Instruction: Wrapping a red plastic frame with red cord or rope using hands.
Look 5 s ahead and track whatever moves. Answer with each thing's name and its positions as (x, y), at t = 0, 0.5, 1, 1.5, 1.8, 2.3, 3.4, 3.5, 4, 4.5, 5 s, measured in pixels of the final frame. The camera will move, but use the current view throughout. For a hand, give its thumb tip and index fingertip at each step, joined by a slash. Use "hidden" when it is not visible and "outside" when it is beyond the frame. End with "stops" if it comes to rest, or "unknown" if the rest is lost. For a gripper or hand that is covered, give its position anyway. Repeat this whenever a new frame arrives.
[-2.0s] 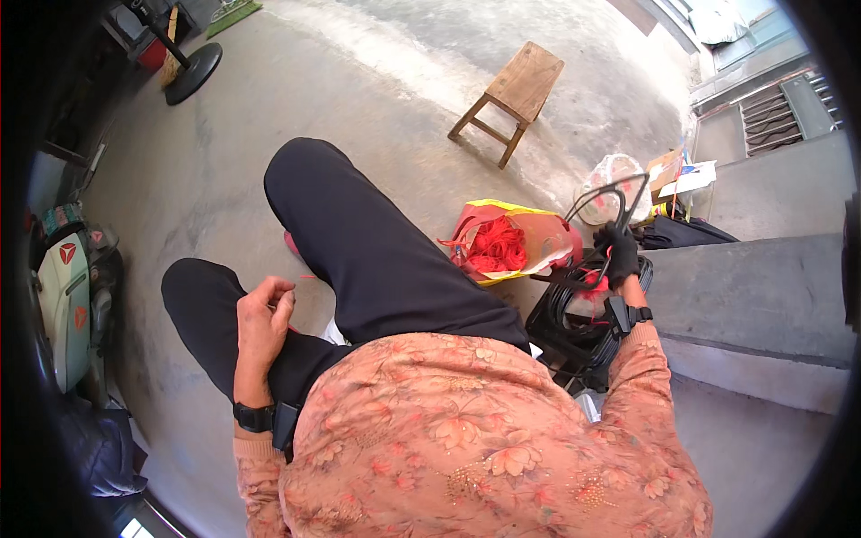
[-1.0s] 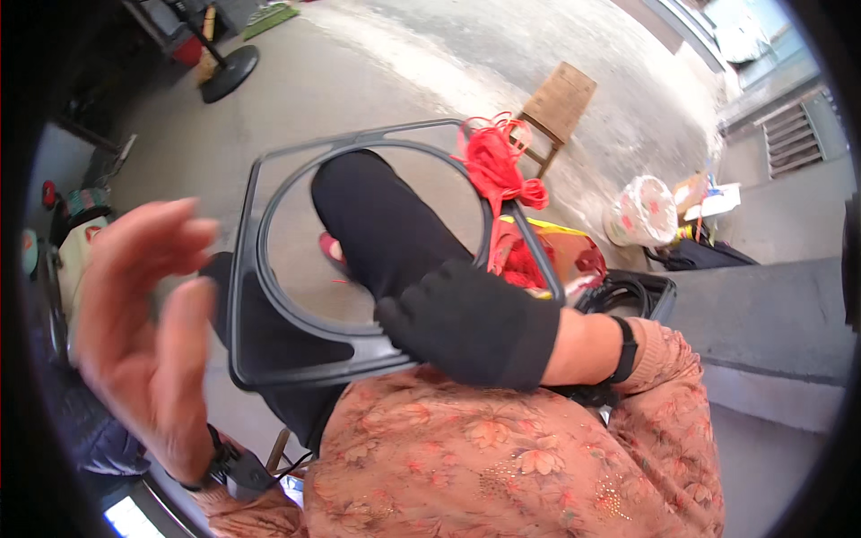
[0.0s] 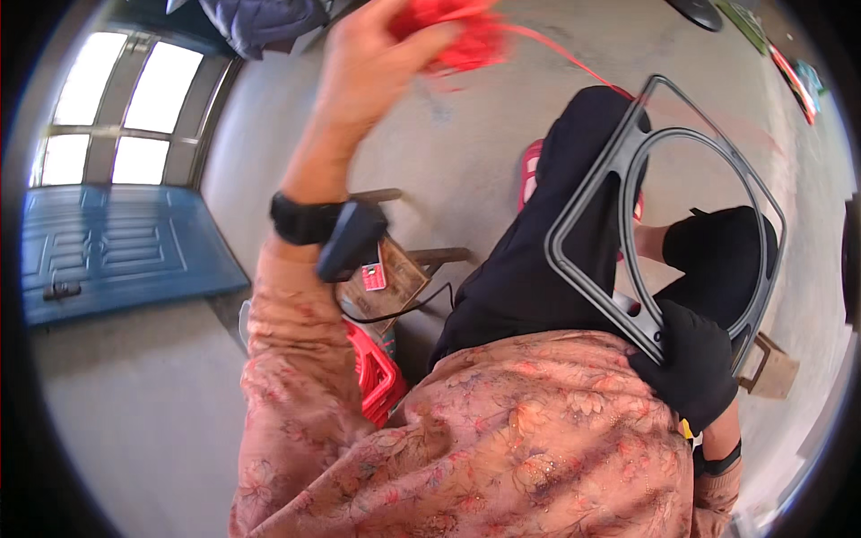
black plastic frame: (675, 226) (673, 221) (681, 225) (648, 229) (678, 170) (646, 130) (547, 82) (548, 83) (534, 85) (530, 87) (524, 89)
bundle of red cord: (455, 30) (333, 241) stops
left hand: (462, 37)/(464, 13) (337, 259)/(331, 244) (351, 186)/(351, 173) (575, 232)/(585, 211) (401, 225)/(405, 219) (455, 382)/(444, 372) (468, 457)/(449, 462) (467, 456)/(449, 462) (448, 446)/(430, 461) (443, 442)/(420, 460) (443, 441)/(420, 459)
right hand: (636, 357)/(659, 311) (633, 356)/(660, 306) (634, 349)/(652, 313) (647, 340)/(646, 316) (672, 276)/(680, 260) (656, 211)/(657, 187) (563, 105)/(559, 100) (563, 106)/(560, 100) (562, 111)/(562, 110) stops

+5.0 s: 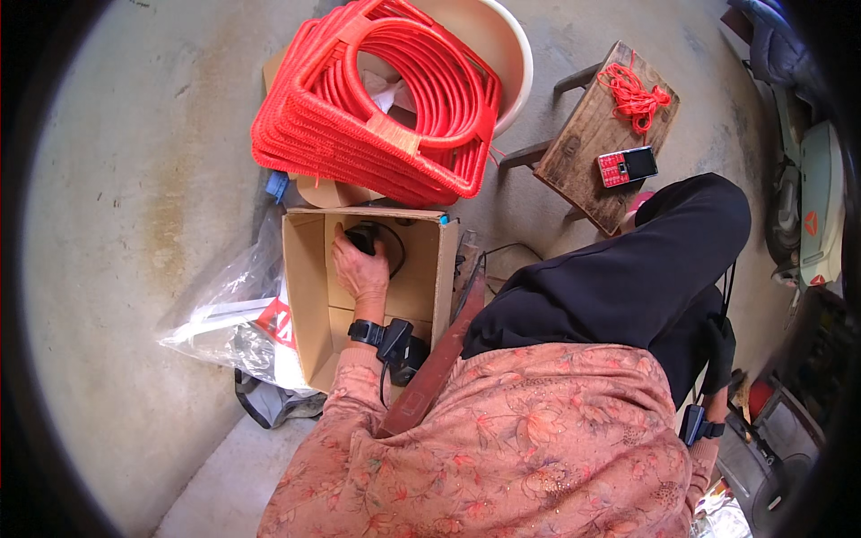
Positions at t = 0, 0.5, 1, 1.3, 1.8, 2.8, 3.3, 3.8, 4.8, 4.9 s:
black power bank with display: (361, 239) (361, 240) (362, 240) (362, 241) (364, 249) (370, 256) (373, 255) (372, 256) (362, 263) (364, 264)
left hand: (375, 242)/(336, 225) (375, 244)/(337, 224) (376, 246)/(338, 225) (377, 246)/(336, 225) (379, 264)/(345, 246) (379, 279)/(351, 258) (380, 281)/(354, 260) (380, 279)/(354, 260) (377, 288)/(354, 267) (377, 293)/(348, 265)

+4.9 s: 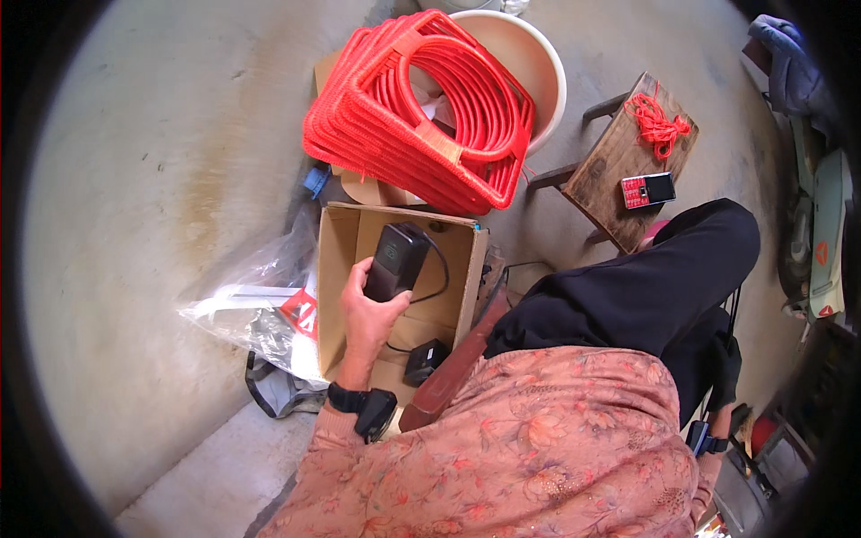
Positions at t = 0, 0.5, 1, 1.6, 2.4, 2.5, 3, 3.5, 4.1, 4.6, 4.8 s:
black power bank with display: (396, 262) (470, 253) (462, 252) (466, 252) (437, 254) stops
left hand: (405, 291)/(380, 261) (450, 283)/(443, 240) (459, 279)/(436, 250) (470, 292)/(455, 243) (473, 283)/(436, 259) stops

